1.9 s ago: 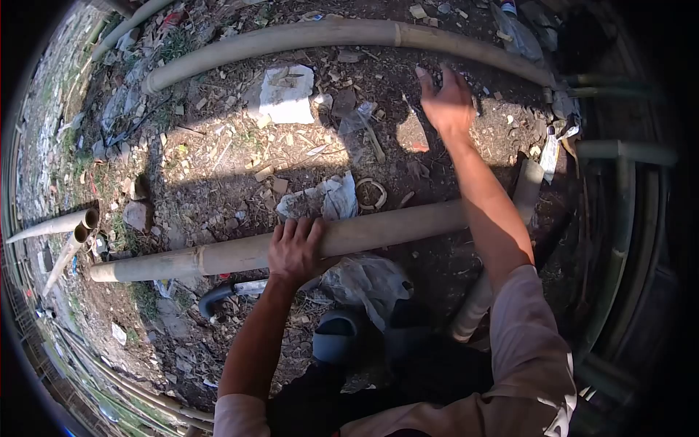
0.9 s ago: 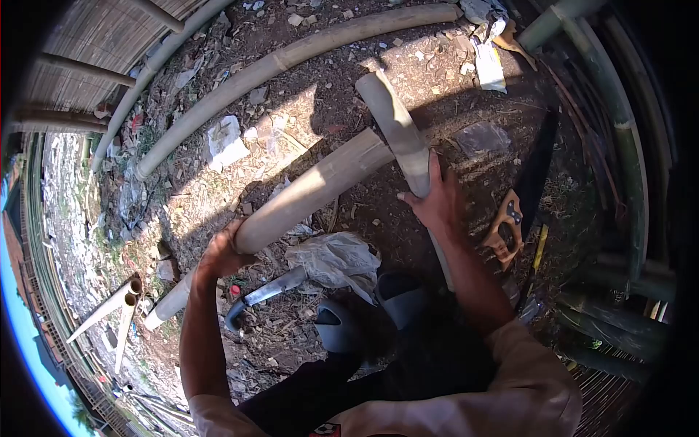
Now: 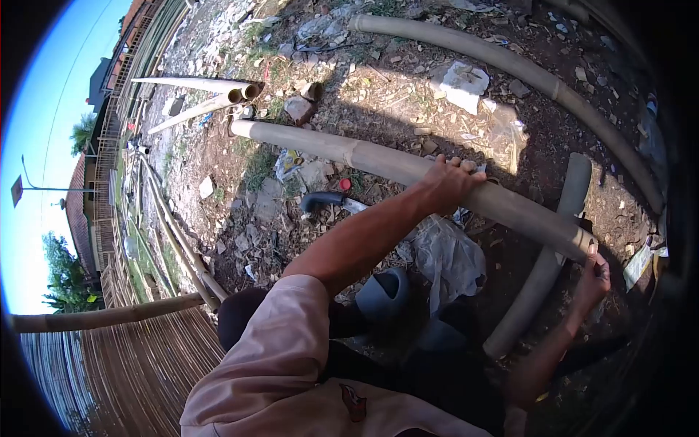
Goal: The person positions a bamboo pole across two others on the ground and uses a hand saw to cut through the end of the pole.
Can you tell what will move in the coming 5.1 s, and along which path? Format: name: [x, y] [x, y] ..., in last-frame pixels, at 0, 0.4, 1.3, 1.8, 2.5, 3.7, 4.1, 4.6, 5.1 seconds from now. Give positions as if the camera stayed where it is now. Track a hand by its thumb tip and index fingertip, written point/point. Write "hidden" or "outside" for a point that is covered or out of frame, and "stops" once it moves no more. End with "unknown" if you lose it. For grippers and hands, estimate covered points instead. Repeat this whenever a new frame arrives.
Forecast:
long dry bamboo pole: [421, 172] [425, 181] [414, 165] [418, 182] [448, 131] [416, 219] [452, 270] [419, 249] [437, 174]
left hand: [457, 199]/[479, 176] [481, 232]/[506, 204] [459, 217]/[484, 181] [460, 231]/[489, 209] [515, 216]/[528, 212] [469, 265]/[492, 253] [525, 337]/[536, 330] [461, 332]/[470, 329] [485, 230]/[508, 217]
right hand: [593, 249]/[593, 253] [600, 295]/[602, 291] [592, 269]/[594, 273] [591, 305]/[595, 303] [606, 365]/[614, 359] [575, 339]/[577, 338] [592, 386]/[593, 391] [577, 385]/[576, 391] [594, 294]/[595, 298]

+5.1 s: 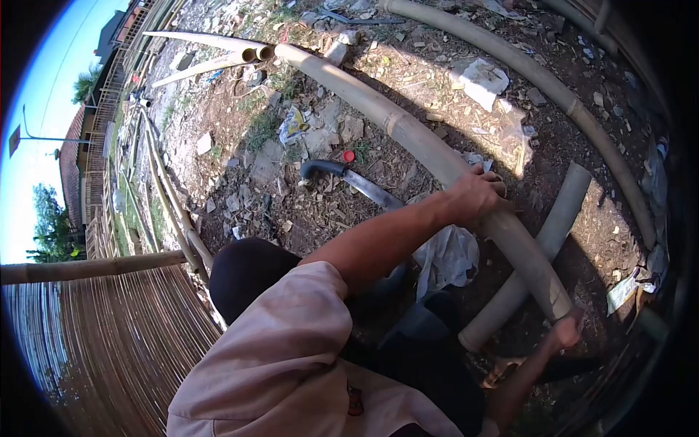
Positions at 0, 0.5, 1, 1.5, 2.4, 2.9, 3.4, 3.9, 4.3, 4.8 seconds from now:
long dry bamboo pole: [442, 162] [425, 148] [439, 153] [452, 123] [439, 146] [490, 173] [501, 180] [494, 177] [506, 164] [488, 154]
left hand: [484, 223]/[509, 214] [467, 198]/[491, 176] [471, 213]/[491, 175] [499, 185]/[505, 156] [485, 211]/[501, 176] [492, 206]/[502, 165] [548, 269]/[574, 227] [557, 275]/[576, 239] [571, 260]/[582, 222] [570, 257]/[584, 223]
right hand: [575, 310]/[575, 314] [586, 273]/[573, 290] [563, 301]/[563, 302] [606, 243]/[603, 265] [588, 286]/[587, 289] [587, 284]/[588, 279] [585, 282]/[587, 277] [540, 343]/[554, 351] [495, 367]/[516, 373] [487, 364]/[500, 371]

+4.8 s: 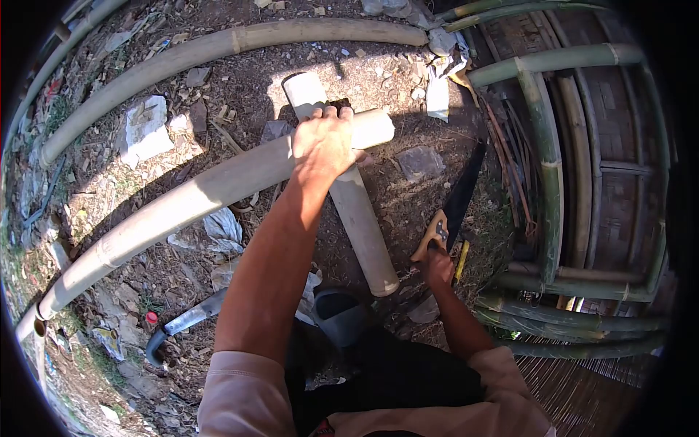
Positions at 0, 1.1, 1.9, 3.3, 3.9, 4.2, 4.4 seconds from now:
long dry bamboo pole: [202, 194] [209, 190] [220, 188] [237, 179] [154, 206] [166, 198] [192, 183]
hand saw with wooden handle: [454, 208] [454, 210] [452, 210] [486, 201] [406, 146] [412, 161] [413, 168]
left hand: [362, 157]/[341, 118] [363, 158]/[343, 121] [368, 162]/[344, 121] [369, 159]/[348, 112] [361, 142]/[337, 102] [356, 141]/[333, 105] [358, 141]/[339, 100]
right hand: [414, 267]/[428, 256] [416, 270]/[428, 256] [413, 268]/[426, 256] [527, 295]/[513, 281] [487, 257]/[475, 249] [489, 260]/[478, 254] [488, 268]/[477, 261]

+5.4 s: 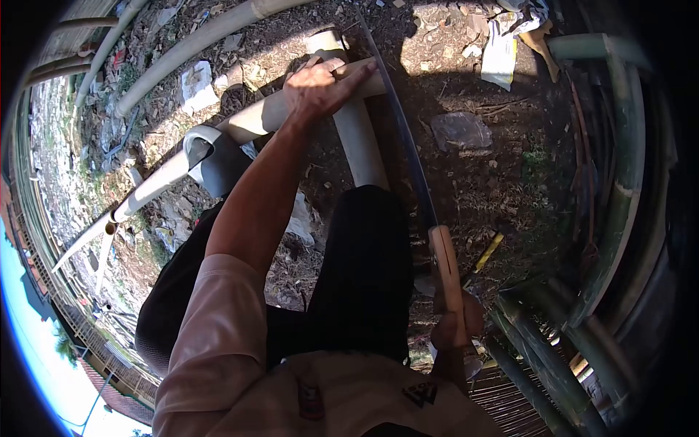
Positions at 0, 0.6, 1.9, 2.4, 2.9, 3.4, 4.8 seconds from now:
hand saw with wooden handle: [417, 180] [419, 157] [433, 182] [425, 139] [416, 118] [432, 169] [416, 123]
left hand: [371, 73]/[341, 66] [374, 72]/[343, 72] [328, 103]/[320, 78] [327, 101]/[320, 76] [331, 114]/[325, 95] [328, 107]/[321, 93] [326, 100]/[324, 85]
right hand: [448, 313]/[443, 295] [446, 272]/[437, 260] [467, 301]/[448, 288] [469, 239]/[444, 244] [452, 217]/[432, 222] [463, 271]/[442, 264] [457, 214]/[434, 215]

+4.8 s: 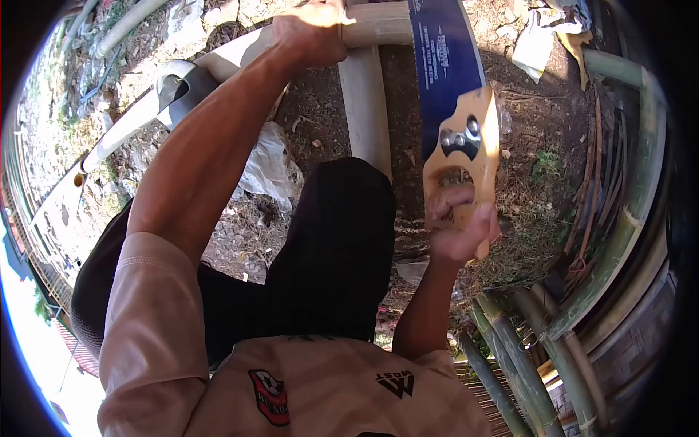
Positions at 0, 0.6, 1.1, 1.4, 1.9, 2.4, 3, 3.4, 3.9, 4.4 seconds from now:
hand saw with wooden handle: [453, 82] [460, 164] [461, 131] [454, 160] [453, 107] [455, 95] [451, 144] [448, 125] [451, 82] [450, 156]
left hand: [335, 39]/[335, 23] [337, 46]/[329, 32] [331, 43]/[331, 28] [334, 32]/[331, 17] [342, 41]/[328, 29] [337, 55]/[325, 43] [338, 50]/[326, 38] [334, 50]/[327, 43] [334, 47]/[332, 46] [335, 47]/[329, 39]
right hand: [488, 205]/[453, 200] [479, 303]/[450, 285] [487, 271]/[453, 262] [480, 300]/[452, 275] [477, 239]/[442, 236] [480, 183]/[445, 187] [472, 264]/[439, 248] [468, 253]/[432, 241] [473, 199]/[437, 192] [474, 274]/[439, 258]

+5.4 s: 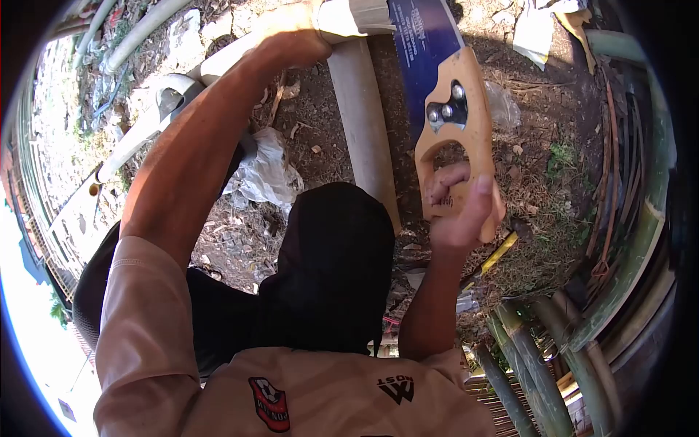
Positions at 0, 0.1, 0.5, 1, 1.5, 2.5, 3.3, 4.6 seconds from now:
long dry bamboo pole: [197, 79] [198, 79] [201, 76] [216, 68] [235, 56] [274, 38] [271, 34] [227, 52]
hand saw with wooden handle: [439, 66] [448, 155] [448, 149] [429, 83] [434, 97] [430, 109] [429, 67] [405, 150]
left hand: [323, 49]/[317, 45] [324, 54]/[316, 52] [326, 50]/[317, 52] [323, 62]/[329, 49] [348, 61]/[334, 28] [346, 53]/[331, 42] [342, 54]/[339, 45] [327, 54]/[323, 37]
right hand: [484, 184]/[446, 191] [477, 274]/[442, 266] [493, 266]/[457, 253] [446, 210]/[433, 206] [453, 214]/[437, 207] [430, 233]/[427, 232] [426, 187]/[417, 179] [422, 252]/[413, 247]

